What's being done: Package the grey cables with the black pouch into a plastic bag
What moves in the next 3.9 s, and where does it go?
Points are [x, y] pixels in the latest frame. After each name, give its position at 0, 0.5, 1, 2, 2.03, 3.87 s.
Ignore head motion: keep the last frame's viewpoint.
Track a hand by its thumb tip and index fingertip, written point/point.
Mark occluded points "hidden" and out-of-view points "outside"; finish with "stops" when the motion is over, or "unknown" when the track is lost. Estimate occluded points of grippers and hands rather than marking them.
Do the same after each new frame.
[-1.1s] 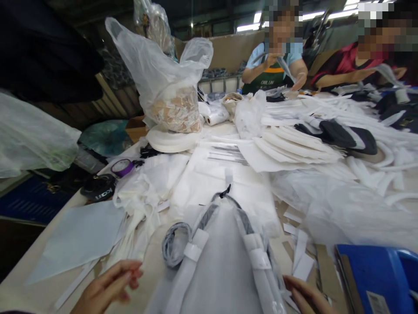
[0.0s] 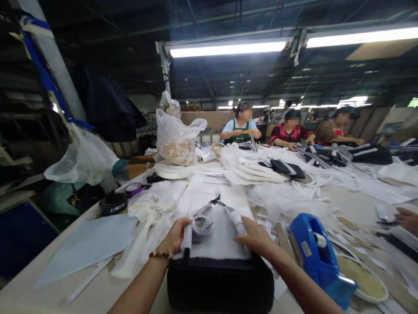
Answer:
black bag with grey wrapped coiled straps: [220, 257] [217, 247] [217, 253] [218, 250] [217, 251] [215, 248]
left hand: [196, 215]/[200, 220] [197, 227]/[198, 223] [198, 223]/[190, 214] [179, 287]/[182, 247] [180, 289]/[183, 248] [183, 279]/[178, 249]
right hand: [239, 239]/[239, 224] [242, 227]/[235, 220] [237, 223]/[234, 234] [259, 291]/[253, 249] [258, 290]/[252, 249] [251, 250]/[256, 258]

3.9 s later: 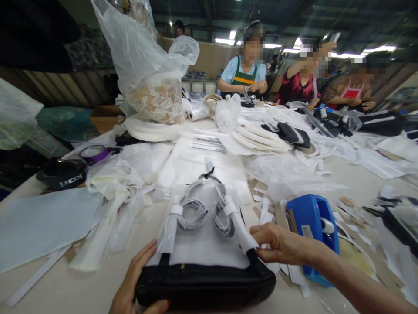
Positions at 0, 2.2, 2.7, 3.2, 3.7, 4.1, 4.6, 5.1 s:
black bag with grey wrapped coiled straps: [206, 249] [208, 251] [209, 250] [210, 241] stops
right hand: [255, 256]/[260, 266] [257, 302]/[255, 252] [245, 268]/[247, 245] [236, 242]/[240, 240] [240, 242]/[246, 228] [239, 241]/[244, 229] [224, 252]/[217, 233] [224, 253]/[219, 233]

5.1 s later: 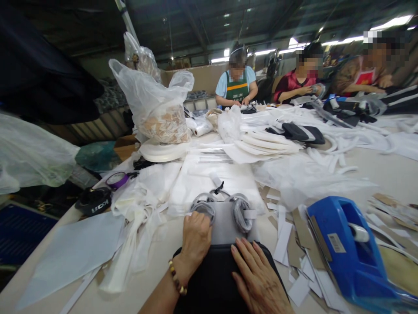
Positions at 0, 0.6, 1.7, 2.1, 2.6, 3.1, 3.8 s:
black bag with grey wrapped coiled straps: [222, 257] [225, 253] [211, 239] [202, 217] [210, 211] [216, 218] [218, 221]
left hand: [210, 225]/[209, 229] [210, 231]/[220, 224] [189, 201]/[182, 198] [176, 209]/[179, 205] [198, 212]/[198, 204] [194, 212]/[199, 208] [195, 221]/[196, 227]
right hand: [240, 271]/[231, 249] [241, 270]/[231, 249] [222, 242]/[218, 243] [174, 184]/[171, 184] [182, 207]/[189, 212] [181, 207]/[181, 203] [180, 203]/[181, 198]

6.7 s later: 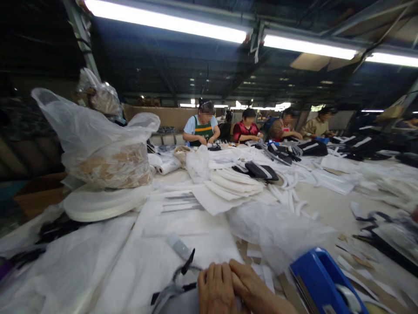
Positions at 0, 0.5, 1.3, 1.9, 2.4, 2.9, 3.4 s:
black bag with grey wrapped coiled straps: [193, 303] outside outside outside outside outside hidden
left hand: [231, 281]/[229, 265] [235, 289]/[231, 281] outside/[236, 300] [192, 288]/[196, 289] [199, 287]/[195, 297] outside unknown
right hand: [227, 272]/[229, 283] [230, 263]/[237, 275] [231, 255]/[238, 269] [219, 271]/[217, 269] outside unknown

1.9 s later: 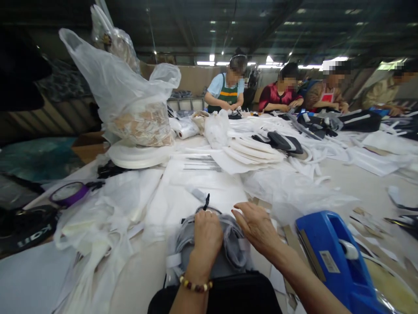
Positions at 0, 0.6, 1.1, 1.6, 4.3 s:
black bag with grey wrapped coiled straps: [212, 275] [213, 276] [210, 265] hidden hidden
left hand: [212, 220]/[215, 222] [217, 221]/[214, 226] [206, 234]/[213, 237] unknown
right hand: [235, 212]/[233, 211] [275, 275]/[267, 259] unknown

